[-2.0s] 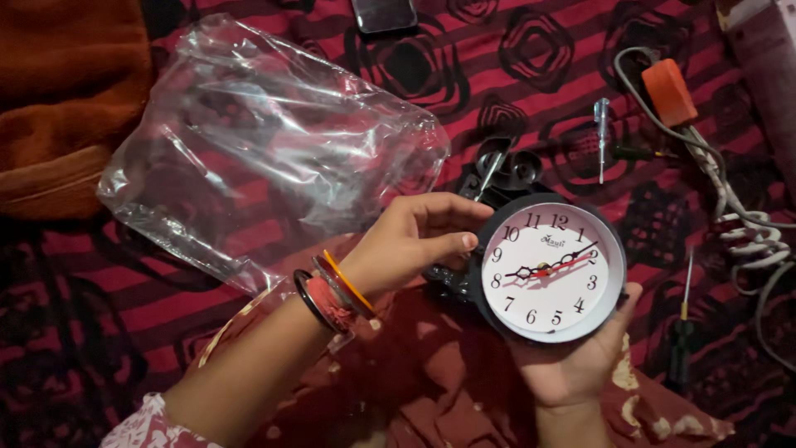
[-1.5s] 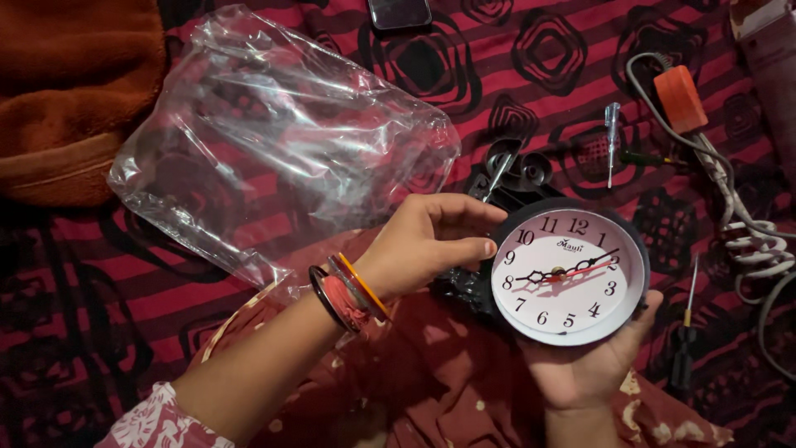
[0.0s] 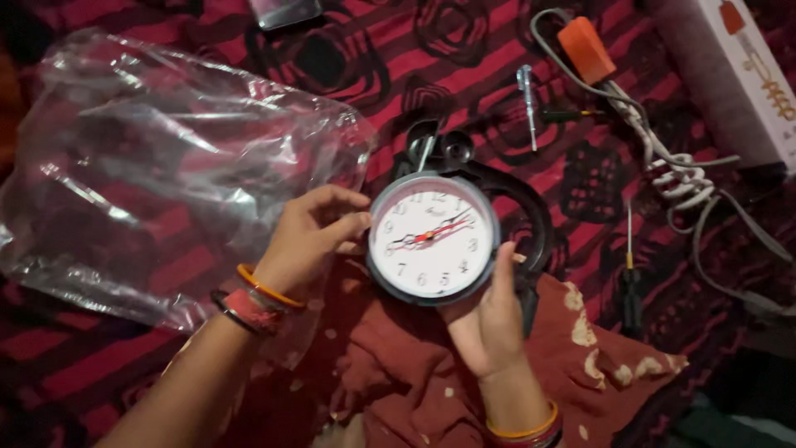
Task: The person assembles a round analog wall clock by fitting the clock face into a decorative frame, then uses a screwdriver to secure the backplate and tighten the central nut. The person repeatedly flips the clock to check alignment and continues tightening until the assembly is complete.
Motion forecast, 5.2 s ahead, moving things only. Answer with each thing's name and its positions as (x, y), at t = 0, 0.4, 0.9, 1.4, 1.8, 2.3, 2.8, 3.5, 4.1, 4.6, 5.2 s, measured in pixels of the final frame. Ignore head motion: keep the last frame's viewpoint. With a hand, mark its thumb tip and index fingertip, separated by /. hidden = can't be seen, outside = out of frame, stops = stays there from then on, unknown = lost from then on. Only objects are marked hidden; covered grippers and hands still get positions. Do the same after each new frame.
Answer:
round black clock with white dial: (433, 238) (432, 228) (447, 230) (451, 232) (447, 233) (443, 238) (382, 148) (351, 130) (334, 90) (349, 103) (351, 115)
brown decorative clock frame with lettering and figurine: (468, 218) (468, 218) (468, 218) (468, 218) (468, 218) (468, 218) (455, 239) (480, 227) (514, 187) (499, 205) (489, 205)
left hand: (365, 216)/(368, 203) (365, 219)/(368, 217) (383, 225)/(382, 220) (431, 271)/(439, 249) (445, 294)/(446, 262) (398, 224)/(405, 207) (309, 149)/(330, 132) (276, 133)/(300, 114) (246, 108)/(266, 100) (262, 116)/(283, 114) (269, 124)/(288, 123)
right hand: (510, 243)/(459, 219) (479, 286)/(474, 248) (489, 272)/(487, 251) (500, 262)/(500, 253) (497, 259)/(499, 248) (535, 257)/(537, 238) (546, 264)/(550, 252) (565, 227)/(552, 230) (494, 284)/(488, 238) (476, 298)/(459, 264) (494, 296)/(528, 253)

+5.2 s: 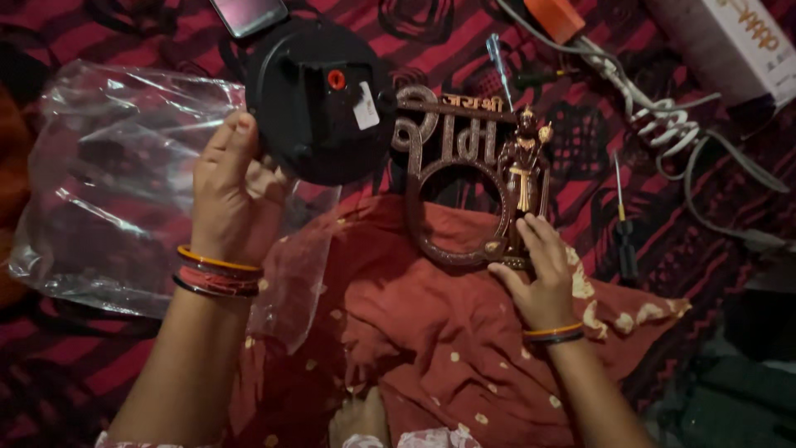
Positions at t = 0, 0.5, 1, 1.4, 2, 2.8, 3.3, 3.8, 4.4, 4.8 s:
round black clock with white dial: (320, 103) (347, 114) (368, 121) (363, 117) (469, 190) (464, 202) (455, 206) (458, 209) (465, 211) (497, 214)
brown decorative clock frame with lettering and figurine: (473, 178) (474, 183) (477, 180) (462, 162) (462, 162) (462, 162) (462, 162) (459, 166) (455, 170) (447, 175)
left hand: (241, 122)/(259, 118) (269, 127)/(290, 117) (292, 127)/(315, 112) (292, 127)/(310, 112) (420, 180)/(434, 170) (433, 228)/(429, 207) (393, 196)/(395, 180) (401, 199)/(390, 185) (402, 194)/(405, 191) (405, 199)/(410, 196)
right hand: (490, 267)/(518, 221) (477, 269)/(505, 229) (480, 266)/(505, 230) (487, 247)/(522, 209) (514, 213)/(520, 183) (511, 213)/(499, 206) (500, 209)/(502, 199) (499, 212)/(507, 199) (508, 218)/(514, 205) (540, 227)/(547, 216)

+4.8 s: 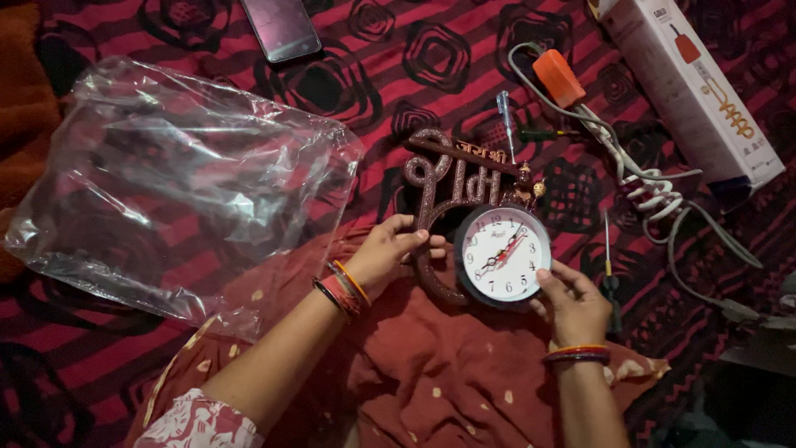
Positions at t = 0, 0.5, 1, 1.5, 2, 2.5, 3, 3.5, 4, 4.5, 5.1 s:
round black clock with white dial: (502, 255) (478, 254) (477, 253) (465, 252) (465, 252) (476, 245) (516, 224) (486, 234) (476, 248) (479, 255) (473, 257)
left hand: (422, 231)/(426, 229) (423, 232)/(430, 228) (421, 233)/(428, 228) (421, 233)/(430, 234) (422, 236)/(423, 231) (431, 242)/(419, 207) (495, 257)/(477, 201) (441, 244)/(456, 209) (413, 234)/(446, 208) (417, 231)/(451, 210) (408, 228)/(438, 226)
right hand: (543, 271)/(549, 262) (522, 264)/(528, 255) (519, 267)/(525, 256) (509, 253)/(515, 242) (506, 256)/(510, 249) (522, 259)/(535, 248) (498, 296)/(505, 286) (540, 266)/(548, 258) (518, 272)/(534, 254) (528, 280)/(544, 260) (539, 286)/(557, 262)

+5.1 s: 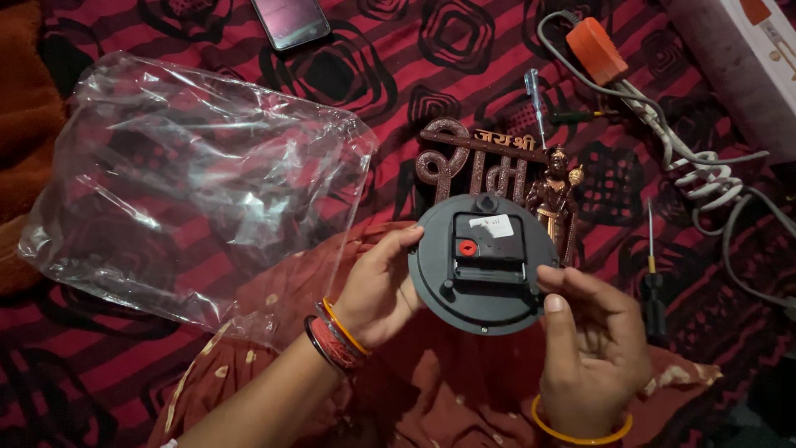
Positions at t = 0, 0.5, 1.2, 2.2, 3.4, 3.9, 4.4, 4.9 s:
round black clock with white dial: (484, 264) (478, 262) (483, 260) (491, 257) (480, 262) (471, 262) stops
left hand: (413, 231)/(446, 227) (418, 233)/(455, 214) (459, 269)/(480, 235) (459, 284)/(479, 245) (413, 234)/(452, 222) (406, 223)/(445, 225) (429, 239)/(455, 236) (459, 271)/(458, 250)
right hand: (557, 297)/(578, 272) (543, 286)/(554, 266) (485, 282)/(532, 228) (490, 281)/(529, 240) (542, 281)/(554, 250) (524, 301)/(547, 270) (516, 290)/(522, 274) (512, 289)/(518, 274)

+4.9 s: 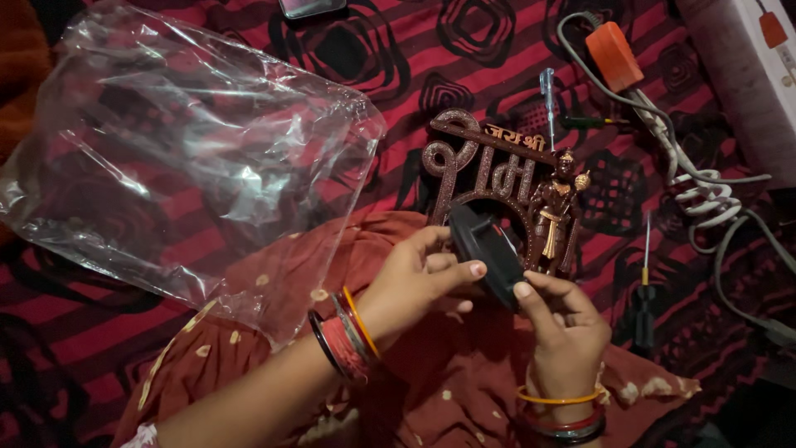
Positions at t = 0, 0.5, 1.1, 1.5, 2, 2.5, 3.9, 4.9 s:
round black clock with white dial: (486, 256) (485, 251) (483, 258) (485, 252) (509, 242) (515, 244) (505, 230) (490, 254)
left hand: (474, 267)/(472, 245) (483, 285)/(481, 272) (478, 262)/(467, 276) (466, 258)/(463, 260) (448, 258)/(468, 248) (449, 264)/(470, 250) (453, 267)/(470, 243) (444, 256)/(464, 248)
right hand: (523, 289)/(529, 275) (527, 257)/(528, 235) (506, 252)/(501, 236) (532, 254)/(527, 238) (557, 291)/(583, 253) (557, 293)/(586, 258) (504, 267)/(547, 234) (509, 274)/(538, 246)

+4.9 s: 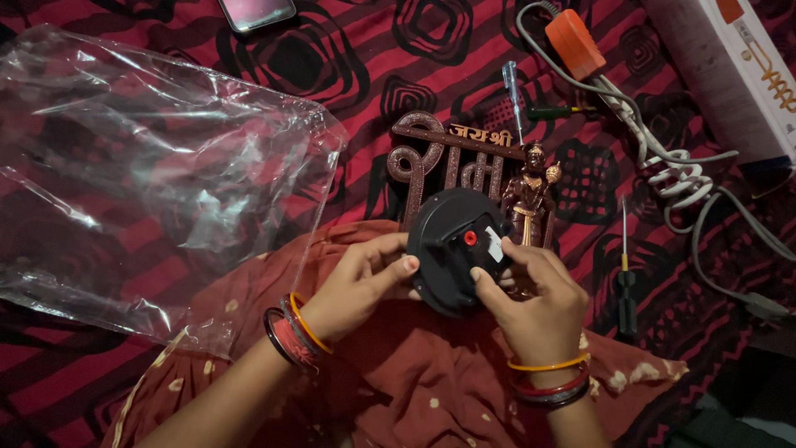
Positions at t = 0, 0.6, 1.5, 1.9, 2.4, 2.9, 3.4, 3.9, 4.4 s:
round black clock with white dial: (459, 251) (452, 238) (469, 235) (496, 235) (466, 243) (475, 250) (472, 255) (463, 267) (457, 279)
left hand: (412, 258)/(434, 247) (393, 244)/(419, 232) (399, 243)/(417, 215) (411, 247)/(407, 199) (404, 240)/(442, 225) (431, 254)/(445, 215) (434, 255)/(447, 215) (430, 251)/(447, 218) (429, 246)/(452, 232)
right hand: (479, 269)/(504, 239) (478, 278)/(511, 232) (513, 279)/(529, 236) (514, 288)/(544, 251) (463, 324)/(459, 306) (483, 263)/(489, 248) (473, 265)/(483, 255) (464, 274)/(472, 262) (459, 289)/(465, 277)

